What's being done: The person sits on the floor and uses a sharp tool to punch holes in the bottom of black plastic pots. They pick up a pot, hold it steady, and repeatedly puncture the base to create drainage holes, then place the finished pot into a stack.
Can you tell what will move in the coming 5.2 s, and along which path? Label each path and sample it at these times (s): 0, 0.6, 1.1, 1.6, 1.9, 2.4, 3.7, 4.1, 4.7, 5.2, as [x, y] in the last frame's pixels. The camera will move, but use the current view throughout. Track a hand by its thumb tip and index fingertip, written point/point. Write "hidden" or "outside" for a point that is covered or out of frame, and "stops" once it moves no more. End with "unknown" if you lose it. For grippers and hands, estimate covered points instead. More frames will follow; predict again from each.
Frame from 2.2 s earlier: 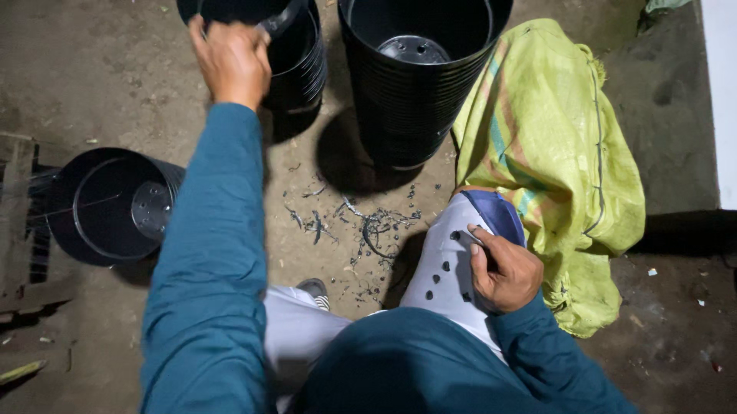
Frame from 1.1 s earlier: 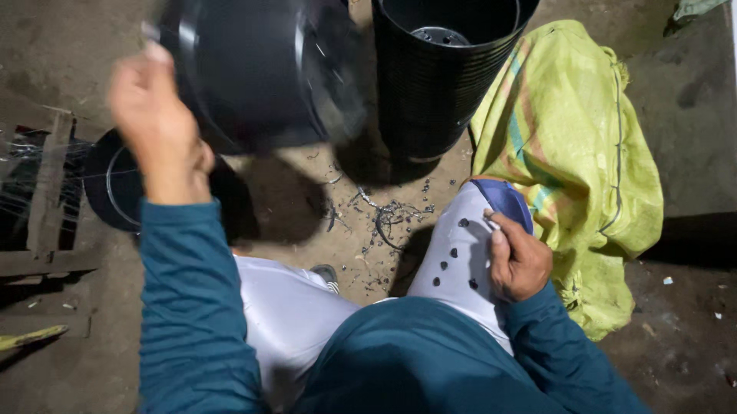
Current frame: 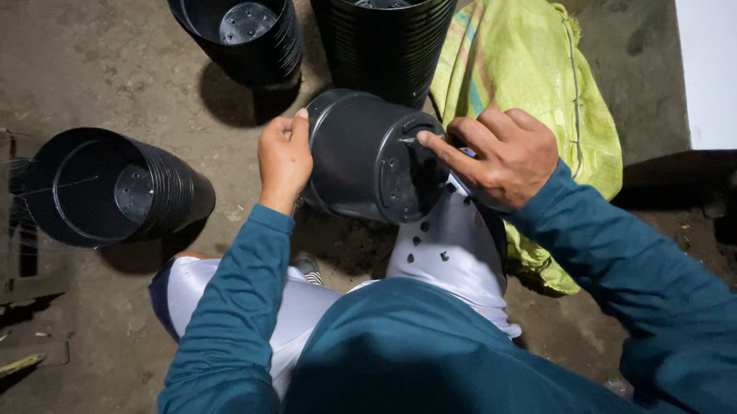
black plastic pot: [371, 156] [370, 152] [376, 155] [377, 152] [377, 150] [376, 154] [379, 142] [380, 142] [379, 143] [377, 151]
small knife: [419, 140] [437, 139] [433, 186] [441, 201] [443, 176] [454, 151] [457, 184] [465, 167] [461, 169] [453, 172]
left hand: [302, 111]/[303, 131] [331, 110]/[314, 124] [337, 116]/[313, 131] [330, 125]/[312, 138] [333, 129]/[313, 142] [321, 121]/[314, 125] [324, 127]/[305, 115] [325, 129]/[305, 115] [329, 125]/[303, 114] [328, 121]/[308, 115]
right hand: [456, 152]/[421, 132] [460, 160]/[443, 130] [440, 186]/[428, 204] [443, 191]/[435, 202] [423, 189]/[432, 172] [479, 176]/[461, 148] [465, 186]/[449, 194] [483, 168]/[461, 181] [469, 185]/[473, 176] [483, 189]/[467, 163]

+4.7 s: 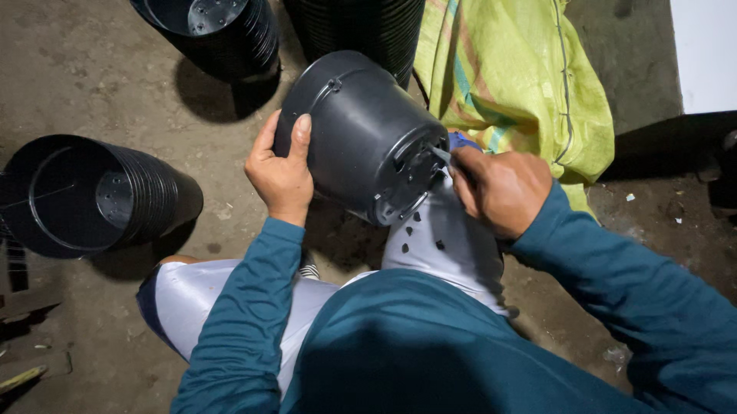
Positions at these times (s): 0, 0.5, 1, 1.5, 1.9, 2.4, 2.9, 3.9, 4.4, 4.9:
small knife: [447, 158] [439, 160] [443, 158] [394, 192] [392, 193] [404, 181] [412, 208] [416, 207] [427, 240] [420, 187]
left hand: [307, 121]/[280, 111] [306, 117]/[286, 111] [300, 118]/[282, 116] [301, 108]/[295, 114] [303, 105]/[286, 110] [304, 100]/[287, 101] [305, 103]/[286, 106] [305, 111]/[283, 111] [304, 115]/[283, 117] [302, 117]/[285, 117]
right hand: [455, 174]/[459, 164] [471, 176]/[452, 151] [454, 168]/[450, 171] [437, 206]/[398, 188] [425, 198]/[389, 183] [444, 193]/[412, 170] [423, 216]/[413, 223] [428, 218]/[425, 216] [428, 222]/[422, 245] [401, 200]/[404, 193]

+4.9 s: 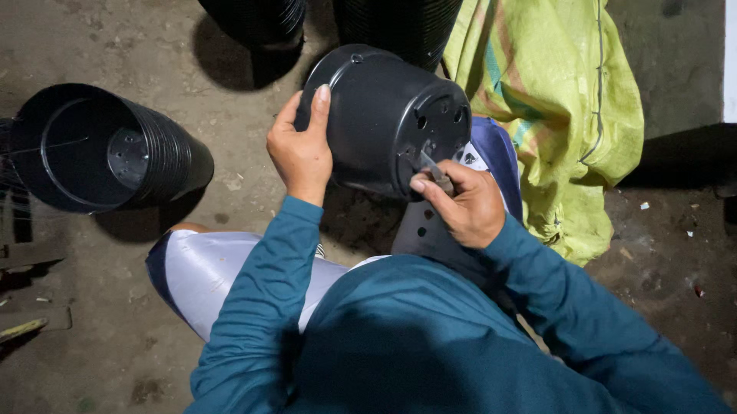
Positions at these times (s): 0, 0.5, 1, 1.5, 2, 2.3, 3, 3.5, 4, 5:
black plastic pot: [386, 121] [381, 128] [383, 125] [382, 120] [379, 120] [377, 125] [370, 128] [275, 107] hidden hidden
small knife: [438, 174] [461, 174] [447, 167] [453, 166] [450, 184] [449, 202] [448, 167] [489, 164] [490, 158] [492, 88]
left hand: [323, 92]/[304, 91] [316, 88]/[308, 96] [320, 83]/[311, 90] [324, 83]/[308, 87] [320, 86]/[302, 86] [315, 91]/[301, 91] [304, 104]/[300, 102] [190, 108]/[181, 108] unknown
right hand: [418, 186]/[420, 179] [474, 199]/[458, 171] [475, 186]/[452, 162] [476, 182]/[465, 160] [458, 187]/[456, 204] [450, 194]/[444, 212] [432, 175]/[441, 173] [487, 159]/[488, 176] [471, 164]/[476, 177] [469, 99]/[475, 110]

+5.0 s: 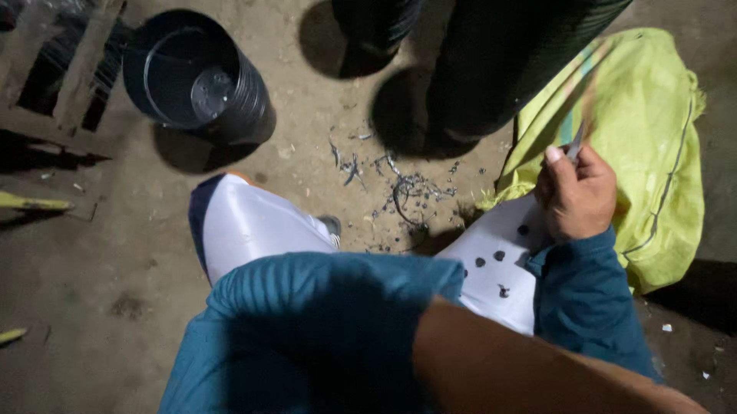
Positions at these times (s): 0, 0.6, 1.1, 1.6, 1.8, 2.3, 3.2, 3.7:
black plastic pot: outside outside outside outside outside outside [549, 56] [543, 132]
small knife: [575, 147] [564, 149] [573, 165] [578, 196] [568, 196] [573, 199] [553, 195] [532, 168]
left hand: outside outside [630, 392]/[604, 356] unknown
right hand: [548, 150]/[550, 162] [545, 158]/[547, 167] [550, 172]/[555, 183] [555, 200]/[556, 204] [547, 198]/[551, 208] [554, 200]/[560, 214] [554, 203]/[558, 195] [543, 196]/[546, 164]

